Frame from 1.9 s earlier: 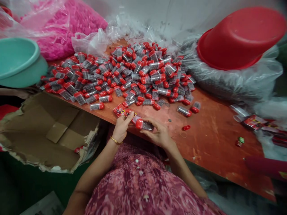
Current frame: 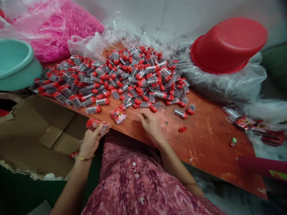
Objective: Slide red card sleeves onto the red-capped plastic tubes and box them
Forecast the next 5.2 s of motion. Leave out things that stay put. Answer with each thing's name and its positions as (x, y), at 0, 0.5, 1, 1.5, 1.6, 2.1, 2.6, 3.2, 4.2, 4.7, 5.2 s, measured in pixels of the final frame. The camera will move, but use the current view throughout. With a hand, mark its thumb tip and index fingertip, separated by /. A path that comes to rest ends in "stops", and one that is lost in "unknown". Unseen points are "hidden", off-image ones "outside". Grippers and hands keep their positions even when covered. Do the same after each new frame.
red-capped clear tube: (154, 108) (152, 115) (148, 117) (143, 120) (141, 118) (146, 119) (149, 125) (148, 127) (144, 128) stops
red printed card sleeve: (118, 115) (118, 115) (119, 115) (119, 113) (120, 113) (131, 115) (128, 117) (131, 119) (130, 120) stops
left hand: (104, 124)/(104, 124) (85, 128)/(83, 128) (119, 112)/(118, 112) (116, 106)/(117, 108) (119, 107)/(120, 108) (135, 114)/(133, 116) (131, 111)/(130, 116) (134, 114)/(132, 119) (134, 116)/(132, 120) stops
right hand: (140, 116)/(137, 115) (156, 118)/(154, 116) unknown

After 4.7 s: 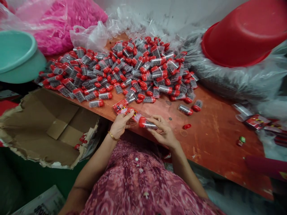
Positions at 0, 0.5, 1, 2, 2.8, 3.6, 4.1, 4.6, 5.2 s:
red-capped clear tube: (147, 124) (147, 124) (146, 125) (156, 123) (151, 129) (145, 120) (138, 119) (135, 117) (120, 116)
red printed card sleeve: (133, 115) (133, 116) (134, 119) (139, 114) (141, 117) (133, 115) (129, 114) (131, 113) (118, 113)
left hand: (136, 110)/(135, 115) (136, 112)/(134, 114) (136, 111)/(134, 115) (140, 111)/(138, 117) (144, 116)/(143, 119) (144, 119)/(142, 117) (140, 117)/(140, 117) (139, 117)/(140, 121) (127, 114)/(126, 115)
right hand: (148, 128)/(144, 119) (148, 128)/(144, 120) (148, 129)/(145, 120) (155, 129)/(154, 120) (150, 133)/(149, 122) (147, 124)/(147, 115) (140, 124)/(140, 124) (139, 121)/(138, 116) (136, 117)/(138, 118)

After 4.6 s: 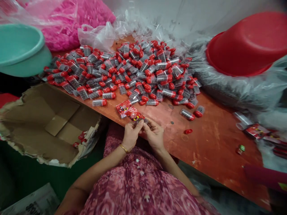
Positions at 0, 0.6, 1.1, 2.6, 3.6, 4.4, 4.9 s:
red-capped clear tube: (139, 118) (124, 117) hidden hidden hidden hidden hidden
red printed card sleeve: (135, 115) (122, 114) hidden hidden hidden hidden hidden
red-capped clear tube: (187, 115) (187, 115) (173, 112) (160, 116) (158, 120) stops
red printed card sleeve: (124, 108) (124, 108) (124, 108) (127, 106) (128, 102) (128, 104) (133, 108)
left hand: (143, 119)/(143, 123) (131, 115)/(130, 116) (73, 130)/(70, 132) (127, 108)/(127, 106) (126, 106)/(117, 98) (136, 109)/(134, 109) (146, 114)/(145, 108)
right hand: (142, 123)/(142, 118) (140, 119)/(142, 119) (165, 114)/(166, 113) (159, 119)/(158, 115) (135, 98)/(132, 100) (136, 104)/(138, 112) unknown

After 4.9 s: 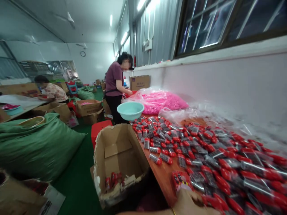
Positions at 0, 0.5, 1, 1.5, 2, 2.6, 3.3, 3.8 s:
red printed card sleeve: (197, 189) (207, 202) (207, 206) outside outside outside outside (223, 214)
left hand: (220, 212)/(217, 206) (208, 191)/(203, 202) (206, 196)/(203, 203) (218, 212)/outside outside outside outside outside

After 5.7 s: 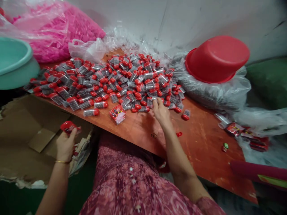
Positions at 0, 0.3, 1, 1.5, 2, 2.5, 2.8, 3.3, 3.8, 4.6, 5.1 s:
red-capped clear tube: (157, 100) (155, 105) (146, 122) (143, 114) (145, 118) (148, 121) (144, 133) (147, 131) (147, 131) (152, 131) (148, 137)
red printed card sleeve: (117, 114) (117, 114) (120, 114) (129, 110) (133, 112) (129, 114) (129, 116) (132, 119) (131, 121) (134, 122) (136, 124)
right hand: (152, 100)/(153, 100) (153, 105)/(156, 105) (135, 122)/(140, 123) (133, 114)/(137, 114) (135, 116)/(139, 115) (137, 119)/(140, 119) (142, 130)/(142, 128) (143, 134)/(142, 127) (147, 132)/(144, 125) (150, 135)/(148, 126) (148, 141)/(146, 131)

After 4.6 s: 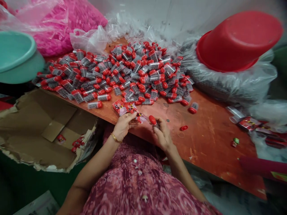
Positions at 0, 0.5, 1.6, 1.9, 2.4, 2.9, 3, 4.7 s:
red-capped clear tube: (154, 122) (150, 128) (138, 118) (134, 116) (122, 116) (58, 139) hidden (67, 140)
red printed card sleeve: (137, 114) (139, 117) (129, 110) (126, 110) (118, 111) (58, 138) hidden (67, 140)
red-capped clear tube: hidden hidden hidden hidden (153, 95) (152, 95) (154, 96) (149, 119)
left hand: (138, 112)/(136, 116) (139, 113)/(137, 116) (136, 117)/(136, 115) (134, 115)/(136, 117) (127, 116)/(129, 116) (69, 131)/(66, 131) (76, 126)/(73, 124) (134, 106)/(132, 110)
right hand: (153, 127)/(151, 119) (150, 133)/(148, 123) (141, 121)/(140, 119) (136, 120)/(137, 118) (125, 122)/(129, 124) (151, 96)/(155, 91) (152, 99)/(155, 93) (146, 123)/(146, 115)

